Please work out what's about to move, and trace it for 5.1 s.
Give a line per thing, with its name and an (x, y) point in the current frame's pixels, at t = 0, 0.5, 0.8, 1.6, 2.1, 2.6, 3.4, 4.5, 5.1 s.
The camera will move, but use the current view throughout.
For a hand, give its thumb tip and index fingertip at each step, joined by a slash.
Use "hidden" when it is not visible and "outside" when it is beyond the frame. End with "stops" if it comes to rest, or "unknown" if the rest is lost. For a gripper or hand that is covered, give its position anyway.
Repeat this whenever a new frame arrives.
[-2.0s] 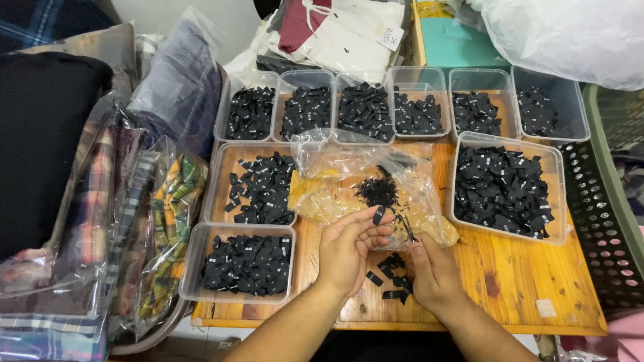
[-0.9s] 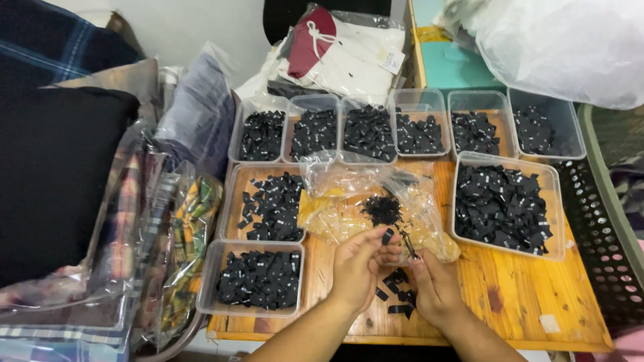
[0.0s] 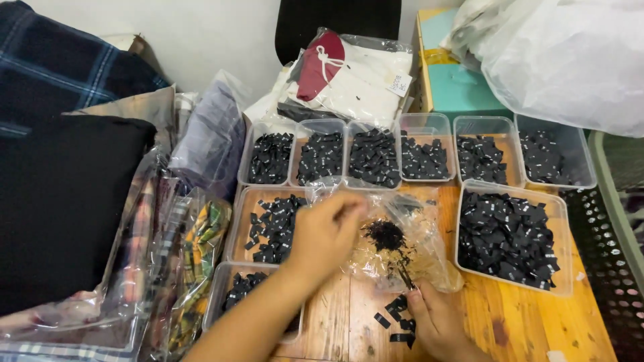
small black fabric label: (382, 320) (382, 320) (382, 320) (381, 323) (385, 289) (395, 272) (396, 280) stops
left hand: (361, 208)/(370, 208) (367, 175)/(367, 150) (382, 248)/(377, 275) (382, 332)/(377, 318) (378, 291)/(380, 277) (392, 278)/(387, 272) (394, 282)/(386, 263) stops
right hand: (413, 293)/(405, 299) (412, 291)/(405, 299) (418, 294)/(415, 310) (419, 299)/(414, 311) (418, 298)/(414, 310) (419, 300)/(413, 304) (410, 301)/(406, 304) stops

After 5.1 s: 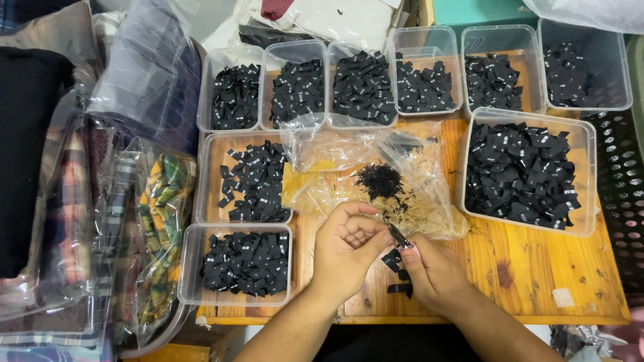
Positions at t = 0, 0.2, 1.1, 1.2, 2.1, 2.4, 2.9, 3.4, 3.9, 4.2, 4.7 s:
small thread snips: (401, 238) (400, 238) (404, 233) (402, 233) (409, 232) (409, 231) (413, 232) (409, 236) (437, 243) (450, 243) (449, 245)
small black fabric label: (390, 229) (390, 229) (388, 228) (387, 227) (374, 227) (376, 230) hidden hidden hidden hidden hidden
left hand: (391, 235)/(378, 214) (391, 235)/(378, 214) (386, 232)/(374, 211) (386, 231)/(373, 207) (365, 231)/(383, 215) (367, 233)/(387, 218) (365, 232)/(373, 218) (340, 107)/(342, 91) (403, 236)/(404, 193) (383, 272)/(398, 255) (393, 272)/(391, 261)
right hand: (406, 253)/(404, 257) (406, 252)/(406, 259) (412, 244)/(411, 263) (411, 246)/(409, 261) (416, 245)/(413, 260) (417, 245)/(411, 258) (420, 246)/(415, 259) (417, 251)/(409, 258) (442, 250)/(428, 264) (455, 258)/(435, 256) (455, 260)/(431, 259)

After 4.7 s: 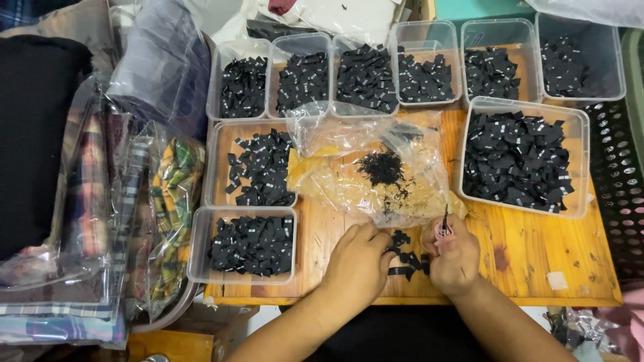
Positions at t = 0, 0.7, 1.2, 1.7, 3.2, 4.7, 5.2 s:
small thread snips: (445, 224) (432, 224) (421, 223) (413, 221) (405, 223) (417, 213) (417, 214)
small black fabric label: (391, 249) (387, 208) (403, 207) (396, 206) (396, 212) (400, 208) (401, 206)
left hand: (391, 253)/(390, 243) (384, 213)/(392, 195) (401, 212)/(404, 204) (392, 210)/(400, 204) (394, 216)/(398, 218) (398, 211)/(404, 209) (399, 211)/(404, 202)
right hand: (450, 236)/(428, 239) (432, 234)/(423, 246) (423, 236)/(415, 243) (419, 234)/(411, 235) (412, 235)/(404, 235) (425, 227)/(414, 233) (426, 228)/(417, 236)

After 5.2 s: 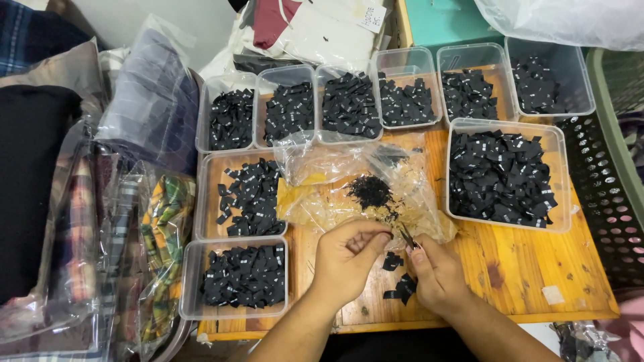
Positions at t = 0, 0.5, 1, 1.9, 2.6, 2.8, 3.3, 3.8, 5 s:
small thread snips: (408, 237) (407, 237) (404, 238) (398, 241) (396, 240) (396, 240) (394, 239) (394, 238) (400, 233)
left hand: (388, 237)/(391, 229) (376, 235)/(377, 224) (377, 231)/(377, 223) (389, 237)/(381, 217) stops
right hand: (417, 252)/(409, 259) (416, 251)/(414, 264) (414, 252)/(406, 258) (404, 254)/(399, 255) (405, 254)/(400, 255) (404, 254)/(399, 255) (403, 254)/(402, 260) (402, 252)/(403, 262) (409, 247)/(401, 257)

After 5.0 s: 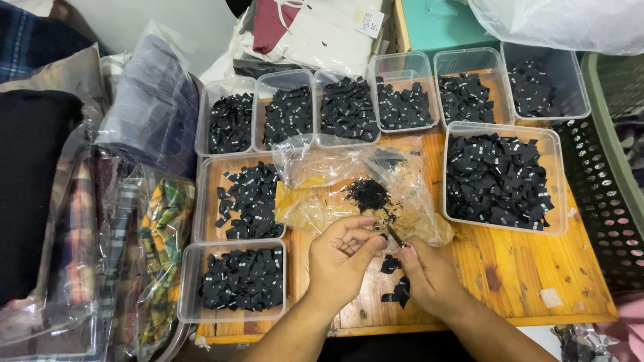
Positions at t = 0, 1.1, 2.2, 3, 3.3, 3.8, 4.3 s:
small thread snips: (396, 237) (402, 236) (404, 244) (394, 243) (392, 243) (423, 243) (428, 244)
left hand: (382, 241)/(376, 222) (367, 237)/(373, 221) (379, 253)/(387, 227) (319, 136)/(320, 120) (325, 122)/(317, 103) (355, 223)/(357, 200) (396, 282)/(392, 269)
right hand: (406, 251)/(398, 261) (411, 250)/(404, 259) (412, 257)/(403, 226) (403, 258)/(393, 235) (402, 259)/(394, 235) (427, 253)/(414, 260) (431, 256)/(419, 266)

